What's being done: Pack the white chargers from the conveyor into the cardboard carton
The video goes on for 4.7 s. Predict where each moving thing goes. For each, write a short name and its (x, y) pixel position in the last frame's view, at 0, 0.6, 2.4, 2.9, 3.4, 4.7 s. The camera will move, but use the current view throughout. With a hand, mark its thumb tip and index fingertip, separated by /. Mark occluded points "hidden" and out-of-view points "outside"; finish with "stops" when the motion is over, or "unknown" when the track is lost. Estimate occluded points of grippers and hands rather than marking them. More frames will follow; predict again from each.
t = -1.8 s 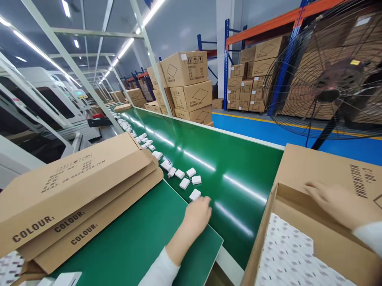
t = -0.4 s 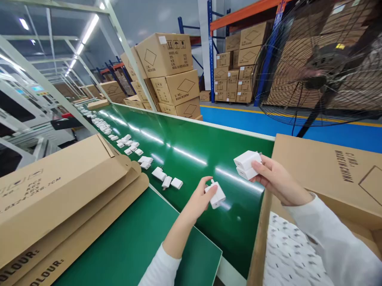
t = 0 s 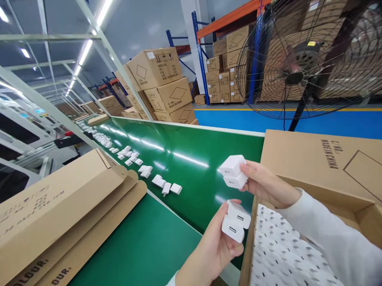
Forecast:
pair of white chargers: (236, 221) (262, 245) hidden hidden hidden hidden
pair of white chargers: (233, 171) (308, 254) hidden hidden hidden hidden
pair of white chargers: (172, 188) (172, 188) (190, 199) (199, 202) (290, 253) outside
white charger: (159, 181) (159, 181) (159, 181) (159, 181) (159, 181) (182, 197)
left hand: (226, 203)/(239, 204) (251, 222)/(267, 233) (186, 199)/(182, 195) (192, 205)/(201, 201) (284, 255)/(287, 236) (191, 207)/(201, 202)
right hand: (241, 164)/(230, 171) (308, 233)/(285, 239) unknown

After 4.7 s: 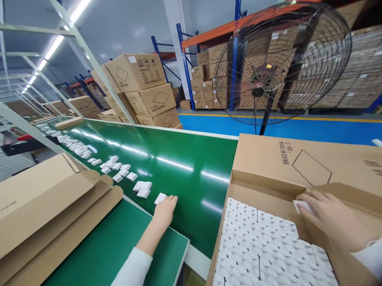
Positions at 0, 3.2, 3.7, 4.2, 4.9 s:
white charger: (161, 199) (293, 205) (293, 212) (287, 213) hidden
small bunch of white chargers: (142, 188) (142, 188) (142, 188) (169, 199) (199, 191)
left hand: (167, 207)/(178, 201) (303, 217)/(296, 201) (231, 199)/(244, 192) (166, 213)/(177, 206) (201, 198)/(197, 191)

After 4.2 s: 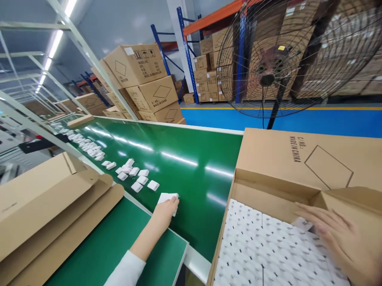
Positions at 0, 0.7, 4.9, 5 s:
small bunch of white chargers: (169, 201) (198, 196) hidden hidden
left hand: (168, 212)/(180, 205) (203, 200)/(199, 192) (296, 204)/(291, 202) unknown
right hand: (323, 228)/(305, 210) (302, 219)/(294, 221) unknown

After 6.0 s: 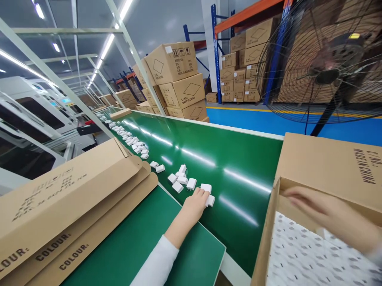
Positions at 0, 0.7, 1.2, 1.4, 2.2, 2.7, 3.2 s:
stack of three white chargers: (208, 197) (209, 193) (226, 214) (228, 218) (222, 203) (243, 203) (332, 269)
left hand: (203, 205)/(209, 199) (218, 206)/(220, 203) (225, 225)/(227, 209) (222, 225)/(226, 214) (214, 216)/(213, 208) (216, 211)/(219, 212) (219, 208)/(223, 211)

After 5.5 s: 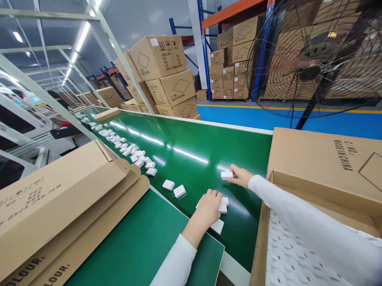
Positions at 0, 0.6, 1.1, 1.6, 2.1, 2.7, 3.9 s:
stack of four white chargers: (220, 207) (243, 216) (238, 207) (235, 201) (232, 195) (229, 197) (337, 269)
left hand: (216, 212)/(222, 202) (207, 190)/(214, 189) (213, 195)/(209, 187) (219, 198)/(217, 190) (226, 204)/(225, 192) (232, 243)/(238, 225) (298, 266)/(306, 244)
right hand: (225, 179)/(225, 176) (229, 207)/(236, 214) unknown

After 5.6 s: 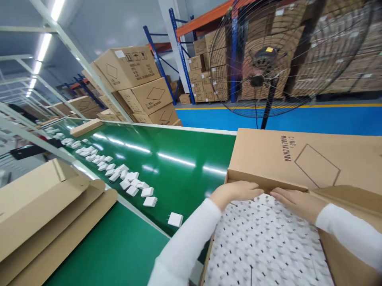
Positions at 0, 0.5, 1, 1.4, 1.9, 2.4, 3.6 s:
stack of white chargers: hidden hidden hidden hidden (153, 185) hidden (206, 214)
left hand: (256, 191)/(259, 189) (172, 230)/(181, 218) (151, 203)/(157, 200) (160, 206)/(165, 203) (181, 226)/(181, 214) (175, 227)/(176, 212) (160, 209)/(166, 210)
right hand: (276, 192)/(274, 197) (213, 200)/(210, 201) (157, 194)/(160, 190) (142, 194)/(142, 188) (149, 190)/(151, 184) unknown

